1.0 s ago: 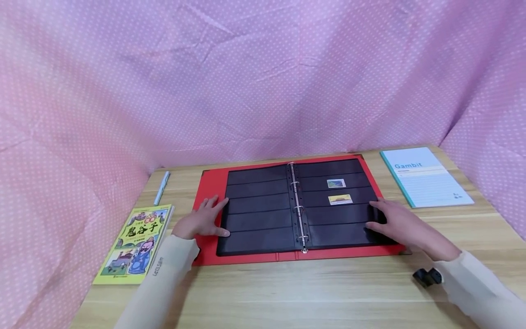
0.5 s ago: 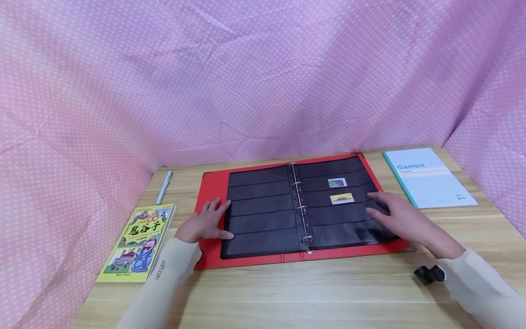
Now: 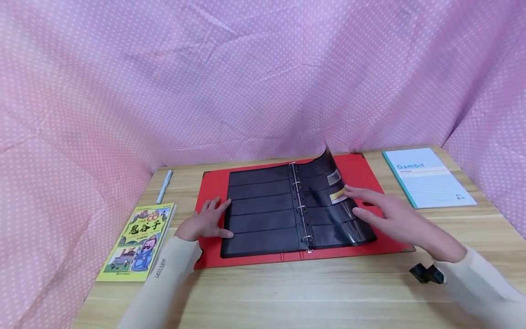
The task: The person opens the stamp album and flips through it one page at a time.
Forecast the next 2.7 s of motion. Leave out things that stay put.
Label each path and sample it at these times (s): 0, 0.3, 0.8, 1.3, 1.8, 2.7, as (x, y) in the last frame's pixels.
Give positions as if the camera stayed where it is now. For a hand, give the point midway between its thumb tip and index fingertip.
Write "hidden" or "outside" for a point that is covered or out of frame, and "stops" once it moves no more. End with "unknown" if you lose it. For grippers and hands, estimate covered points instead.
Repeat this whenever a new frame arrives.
black album page with two stamps: (333, 201) (327, 195) (319, 184) (294, 183) (272, 204) hidden
left hand: (227, 220) (227, 220) (226, 219) (227, 219) (224, 201) unknown
right hand: (349, 204) (344, 195) (343, 176) (309, 206) (297, 233) unknown

